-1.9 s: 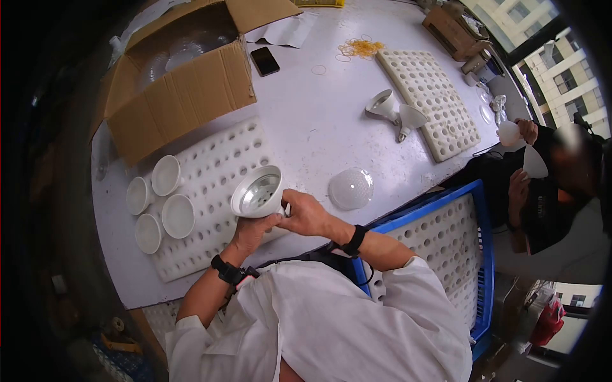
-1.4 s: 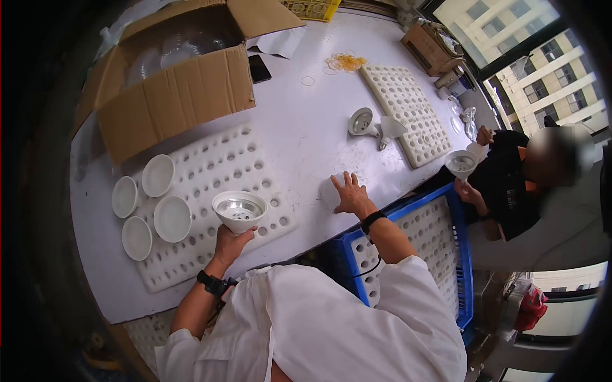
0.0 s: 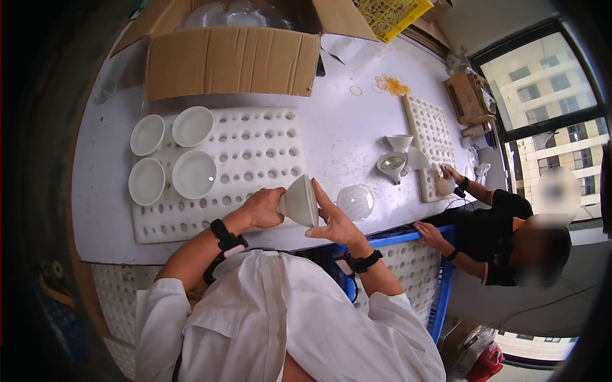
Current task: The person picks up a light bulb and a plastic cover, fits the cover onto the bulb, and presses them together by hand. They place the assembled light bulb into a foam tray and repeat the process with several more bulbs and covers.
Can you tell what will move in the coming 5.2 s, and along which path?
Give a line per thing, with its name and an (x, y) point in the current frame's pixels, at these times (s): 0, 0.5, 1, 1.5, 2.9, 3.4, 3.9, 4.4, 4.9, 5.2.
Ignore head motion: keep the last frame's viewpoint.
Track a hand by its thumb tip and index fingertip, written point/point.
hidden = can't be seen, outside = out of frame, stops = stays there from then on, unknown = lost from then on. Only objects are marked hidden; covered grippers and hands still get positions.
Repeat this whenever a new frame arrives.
white light bulb: (298, 202) (301, 203) (301, 213) (311, 217) (294, 191) (289, 189) (295, 199) (297, 197) (301, 194) (285, 193)
clear plastic cover: (312, 201) (314, 203) (316, 213) (325, 219) (300, 190) (294, 185) (303, 190) (302, 187) (300, 186) (285, 190)
left hand: (280, 215)/(283, 200) (282, 216)/(284, 199) (279, 220)/(280, 206) (319, 238)/(305, 201) (312, 208)/(286, 170) (296, 192)/(290, 174) (281, 174)/(300, 180) (285, 178)/(303, 180) (281, 178)/(299, 184) (281, 199)/(286, 180)
right hand: (306, 237)/(313, 180) (295, 233)/(317, 180) (295, 239)/(316, 189) (299, 232)/(328, 202) (293, 218)/(305, 178) (287, 212)/(300, 176) (293, 218)/(304, 182) (292, 216)/(308, 176) (299, 212)/(335, 161) (292, 220)/(311, 173)

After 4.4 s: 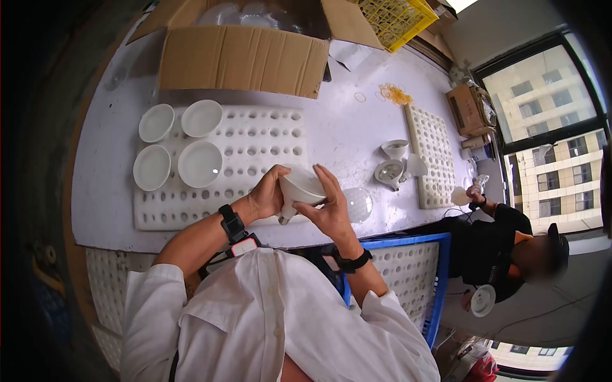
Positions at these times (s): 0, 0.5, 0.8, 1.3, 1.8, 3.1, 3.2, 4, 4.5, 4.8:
white light bulb: (300, 190) (304, 188) (289, 186) (280, 178) (266, 126) (249, 116) stops
clear plastic cover: (305, 181) (303, 180) (289, 184) (280, 177) (266, 125) (249, 116) stops
white light bulb: (389, 173) (389, 173) (389, 173) (389, 173) (389, 173) (381, 175) (380, 174) (305, 190) (277, 185) (276, 184)
left hand: (290, 170)/(306, 175) (286, 172)/(302, 179) (285, 191)/(290, 175) (279, 185)/(272, 158) (267, 127)/(258, 119) (270, 217)/(273, 182) (261, 226)/(272, 191) (306, 213)/(309, 193) (274, 210)/(281, 194) (275, 209)/(278, 198)
right hand: (294, 208)/(312, 170) (301, 204)/(338, 157) (294, 212)/(314, 169) (286, 181)/(286, 170) (364, 178)/(363, 169) (385, 189)/(389, 188) (382, 190)/(386, 189) (296, 224)/(294, 207) (352, 222)/(353, 188) (354, 218)/(349, 187)

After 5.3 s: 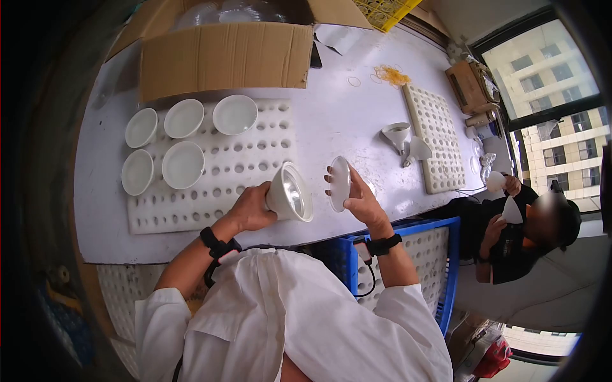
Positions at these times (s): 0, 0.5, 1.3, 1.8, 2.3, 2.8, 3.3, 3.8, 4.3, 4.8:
white light bulb: (288, 193) (294, 200) (298, 192) (303, 197) (292, 194) (294, 180) (294, 172) (294, 174) (302, 191) (301, 171)
clear plastic cover: (339, 183) (307, 199) (312, 192) (313, 198) (302, 187) (299, 176) (298, 168) (294, 174) (303, 189) (302, 170)
left hand: (273, 210)/(275, 190) (275, 214)/(278, 196) (305, 207)/(290, 181) (306, 209)/(294, 181) (282, 169)/(299, 180) (296, 176)/(281, 162) (302, 189)/(282, 154) (284, 183)/(293, 159) (308, 199)/(307, 168) (307, 172)/(305, 153)
right hand: (343, 205)/(341, 160) (308, 233)/(309, 171) (293, 224)/(310, 172) (293, 220)/(313, 174) (294, 218)/(296, 171) (293, 208)/(302, 170) (294, 202)/(302, 168) (312, 199)/(337, 157) (316, 196)/(321, 177) (325, 181)/(324, 165)

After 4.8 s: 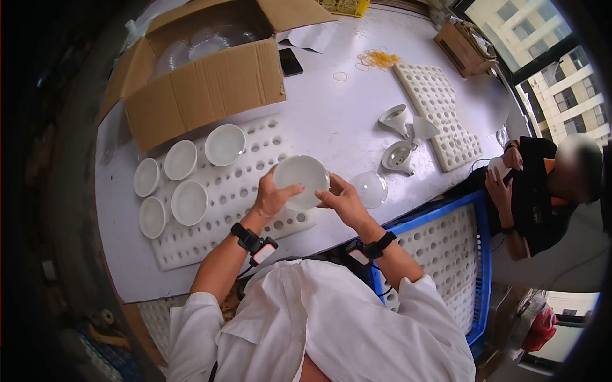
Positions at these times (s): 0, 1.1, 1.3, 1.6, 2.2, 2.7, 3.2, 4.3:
white light bulb: (300, 182) (275, 127) stops
clear plastic cover: (300, 181) (276, 127) stops
white light bulb: (398, 158) (398, 152) (342, 169) (291, 182) (283, 200) (309, 201) (301, 210) (302, 212)
clear plastic cover: (369, 189) (369, 189) (369, 189) (369, 189) (365, 187) (343, 184) (316, 206) (319, 208)
left hand: (300, 185)/(295, 166) (292, 165)/(284, 165) (339, 203)/(335, 183) (306, 207)/(308, 190) (291, 225)/(292, 215) (300, 217)/(298, 197) (289, 223)/(289, 205) (317, 231)/(293, 201)
right hand: (318, 191)/(317, 174) (392, 169)/(399, 168) (338, 198)/(341, 186) (330, 213)/(331, 188) (363, 208)/(359, 171) (336, 214)/(344, 161) (317, 245)/(313, 180) (310, 235)/(314, 186)

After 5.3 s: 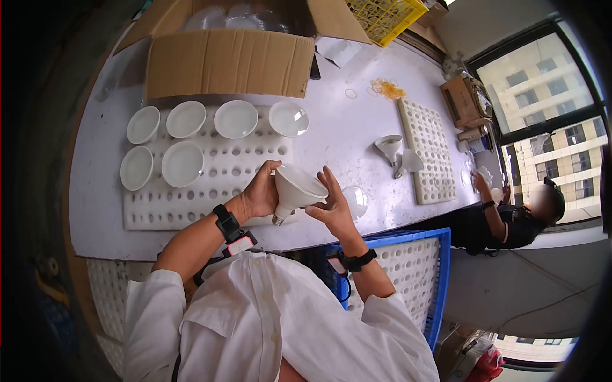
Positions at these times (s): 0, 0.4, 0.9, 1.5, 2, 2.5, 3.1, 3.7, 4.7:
white light bulb: (297, 190) (300, 189) (302, 192) (297, 205) (296, 208) (301, 200) (308, 186) (320, 189) (322, 190)
clear plastic cover: (302, 180) (299, 183) (299, 187) (292, 198) (293, 200) (297, 198) (309, 191) (330, 200) (332, 198)
left hand: (281, 162)/(305, 175) (283, 176)/(300, 181) (290, 175)/(303, 181) (302, 177)/(307, 172) (301, 182)/(306, 166) (297, 182)/(298, 165) (301, 203)/(306, 161) (317, 226)/(332, 183) (322, 226)/(329, 179)
right hand: (306, 207)/(325, 167) (303, 207)/(325, 171) (292, 217)/(326, 166) (284, 227)/(315, 174) (281, 230)/(313, 173) (303, 214)/(327, 183) (312, 206)/(317, 174) (334, 206)/(314, 186) (341, 191)/(318, 181)

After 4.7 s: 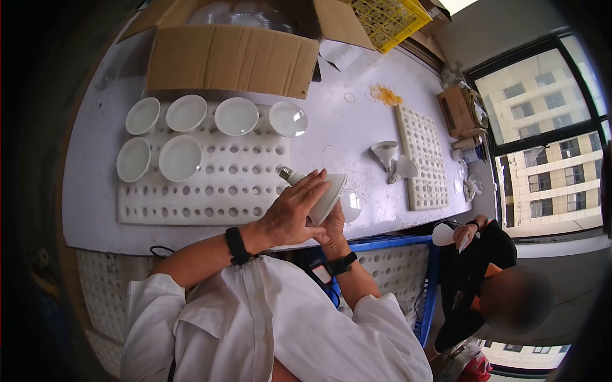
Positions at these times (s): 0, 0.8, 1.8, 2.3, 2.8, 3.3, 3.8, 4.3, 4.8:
white light bulb: (320, 192) (241, 173) (232, 163) stops
clear plastic cover: (330, 201) (241, 172) (232, 163) stops
left hand: (319, 228)/(329, 182) (240, 178)/(230, 158) (211, 201)/(216, 202) (189, 206)/(191, 208) (194, 227)/(193, 211) (166, 293)/(165, 279) (157, 315)/(154, 299) (176, 311)/(171, 297) (193, 295)/(188, 284)
right hand: (339, 194)/(316, 183) (248, 177)/(246, 172) (374, 167)/(376, 165) (328, 41)/(331, 33) (287, 21)/(283, 13) (291, 54)/(275, 39) (285, 46)/(275, 36) (282, 52)/(275, 43) (281, 58)/(273, 46)

